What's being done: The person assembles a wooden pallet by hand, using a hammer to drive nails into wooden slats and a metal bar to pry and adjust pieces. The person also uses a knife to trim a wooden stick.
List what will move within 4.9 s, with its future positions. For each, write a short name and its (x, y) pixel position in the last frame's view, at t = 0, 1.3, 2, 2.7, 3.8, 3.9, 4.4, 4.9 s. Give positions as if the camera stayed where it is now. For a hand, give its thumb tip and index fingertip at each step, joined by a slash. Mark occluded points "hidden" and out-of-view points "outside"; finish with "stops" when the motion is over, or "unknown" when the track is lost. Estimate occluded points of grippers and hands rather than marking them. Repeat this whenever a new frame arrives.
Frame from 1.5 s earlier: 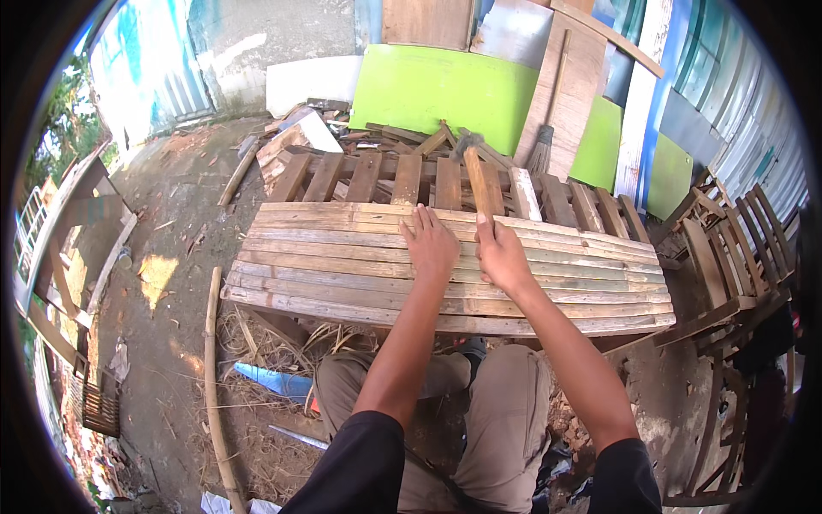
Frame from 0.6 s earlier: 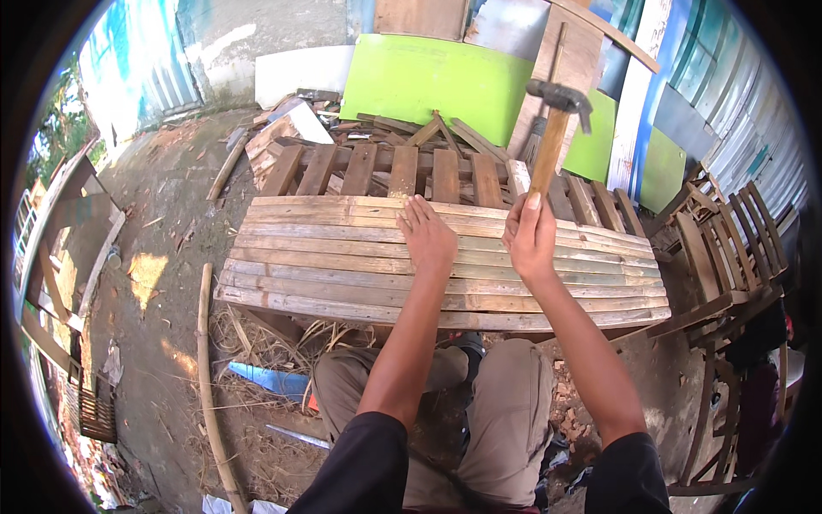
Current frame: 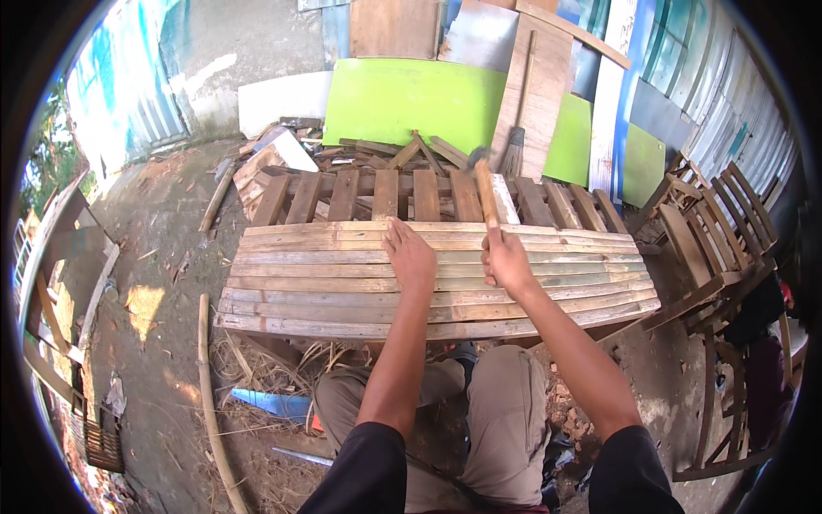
claw hammer with wooden handle: (487, 199) (600, 296) (546, 500) (545, 490) (546, 489) (543, 487) (587, 485) (637, 376)
left hand: (416, 241)/(394, 218) (527, 220)/(512, 206) (584, 436)/(581, 427) (554, 437)/(550, 426) (558, 438)/(551, 429) (556, 437)/(552, 427) (587, 427)/(581, 421) (610, 379)/(610, 374)
right hand: (491, 222)/(481, 250) (597, 322)/(573, 341) (534, 506)/outside (532, 473)/(537, 466) (533, 488)/(536, 489) (526, 483)/(532, 482) (580, 475)/(575, 477) (606, 382)/(605, 381)

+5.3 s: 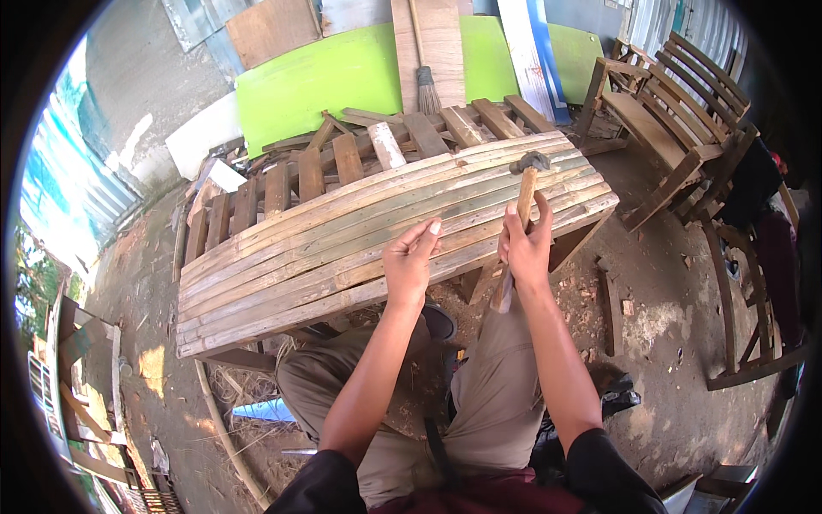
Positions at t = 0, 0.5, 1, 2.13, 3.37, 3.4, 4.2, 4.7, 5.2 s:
claw hammer with wooden handle: (525, 203) (491, 172) (496, 172) (466, 148) (478, 152) (484, 156) (497, 178) (488, 187) (472, 185)
small metal nail: (437, 220) (438, 174) (445, 158) (446, 159) (448, 164) (448, 163) hidden hidden hidden
left hand: (436, 227)/(437, 220) (441, 177)/(442, 170) (446, 155)/(443, 153) (442, 161)/(441, 157) (446, 166)/(446, 162) (446, 165)/(447, 161) (428, 156)/(422, 159) (413, 149)/(391, 142) (410, 154)/(382, 160)
right hand: (510, 207)/(525, 199) (487, 177)/(485, 187) (492, 179)/(490, 192) (464, 158)/(470, 167) (473, 163)/(472, 173) (477, 166)/(473, 175) (490, 195)/(486, 198) (489, 212)/(485, 219) (475, 193)/(470, 232)

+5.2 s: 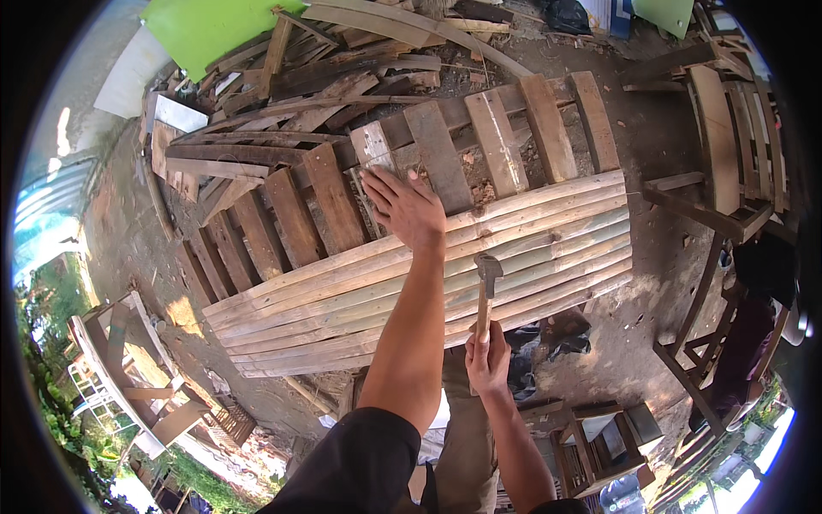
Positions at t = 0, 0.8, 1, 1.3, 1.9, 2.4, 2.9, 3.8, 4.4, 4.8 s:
claw hammer with wooden handle: (484, 303) (470, 286) (476, 275) (471, 289) (492, 294) (481, 265) (521, 279) (542, 323) (522, 241) (526, 265)
right hand: (483, 332)/(473, 332) (471, 310)/(478, 302) (477, 295)/(482, 299) (472, 305)/(477, 302) (487, 306)/(488, 309) (482, 287)/(485, 302) (511, 299)/(500, 307) (512, 319)/(498, 307) (514, 275)/(503, 290) (499, 294)/(495, 298)

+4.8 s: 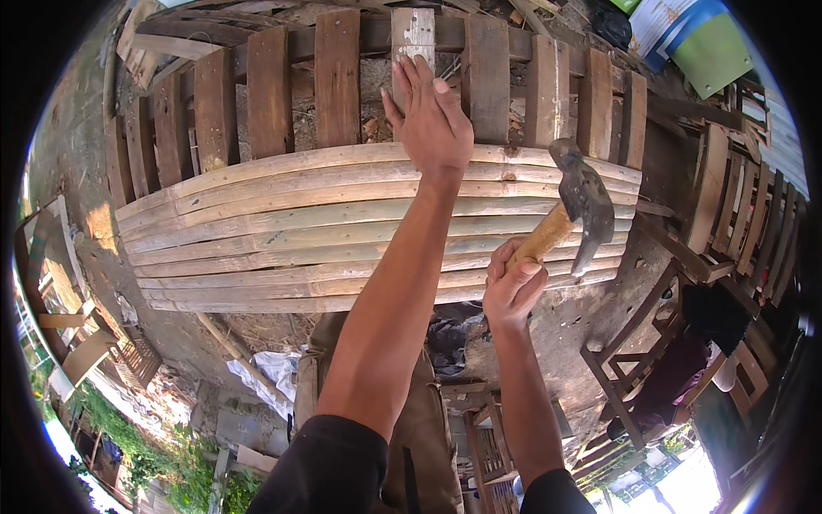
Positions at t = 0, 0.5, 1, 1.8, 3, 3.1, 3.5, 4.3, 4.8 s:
claw hammer with wooden handle: (557, 226) (524, 189) (508, 204) (552, 193) (600, 184) (633, 212) (498, 319) (449, 325) (449, 325)
left hand: (441, 82)/(418, 56) (443, 101)/(425, 61) (443, 168)/(435, 132) (442, 162)/(430, 125) (435, 188)/(432, 138) (433, 207)/(428, 156) (467, 337)/(471, 318) (444, 353)/(450, 344) (445, 353)/(451, 345)
right hand: (525, 250)/(500, 257) (509, 225)/(489, 242) (508, 239)/(486, 253) (542, 217)/(517, 227) (599, 200)/(566, 202) (622, 236)/(586, 219) (480, 332)/(472, 323) (450, 305)/(455, 304) (451, 296)/(455, 295)

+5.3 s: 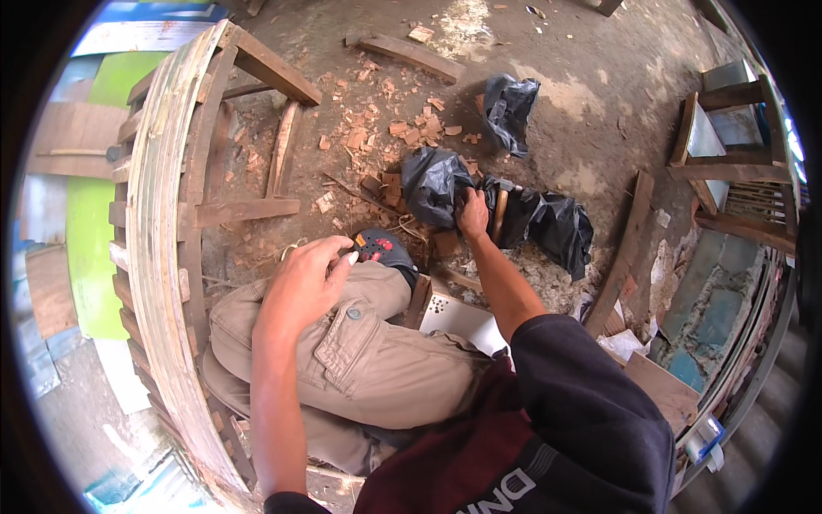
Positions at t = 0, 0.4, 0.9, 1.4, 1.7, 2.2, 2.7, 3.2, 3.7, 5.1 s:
claw hammer with wooden handle: (500, 209) (500, 209) (500, 209) (500, 205) (501, 202) (501, 197) (514, 196) (483, 70) (370, 93) (131, 150)
small metal nail: hidden hidden hidden hidden (397, 173) (414, 193) (363, 146) (221, 116) (131, 162) (147, 152)
left hand: (350, 260)/(348, 245) (352, 258)/(351, 241) (362, 252)/(357, 238) (367, 225)/(357, 204) (385, 198)/(391, 171) (414, 202)/(421, 196) (357, 150)/(359, 137) (215, 124)/(228, 111) (128, 163)/(130, 163) (146, 153)/(146, 153)
right hand: (462, 200)/(466, 190) (457, 195)/(456, 185) (459, 197)/(464, 194) (467, 173)/(459, 184) (412, 173)/(398, 173) (483, 199)/(512, 199) (500, 206)/(510, 215) (509, 92)/(465, 80) (378, 135)/(374, 126) (145, 159)/(164, 155)

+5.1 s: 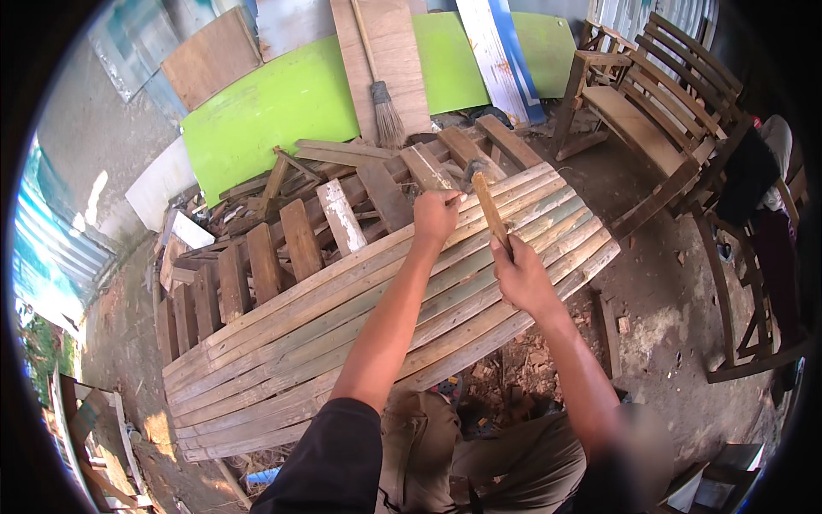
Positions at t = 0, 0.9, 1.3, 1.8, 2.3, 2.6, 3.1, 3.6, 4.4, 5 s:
claw hammer with wooden handle: (488, 207) (498, 190) (496, 192) (497, 191) (500, 182) (489, 196) (497, 202) (494, 198) (499, 201) (492, 184)
left hand: (462, 198)/(458, 192) (464, 198)/(461, 193) (461, 198)/(462, 193) (460, 199)/(460, 193) (459, 199)/(461, 193) (460, 200)/(460, 193) (461, 202)/(461, 194) (462, 200)/(461, 194) (461, 204)/(462, 198) (470, 229)/(448, 203)
right hand: (493, 242)/(499, 258) (505, 223)/(512, 243) (503, 227)/(511, 245) (504, 224)/(511, 240) (505, 223)/(511, 242) (502, 226)/(510, 247) (507, 233)/(511, 253) (511, 221)/(518, 245) (507, 228)/(515, 245) (503, 223)/(510, 242)

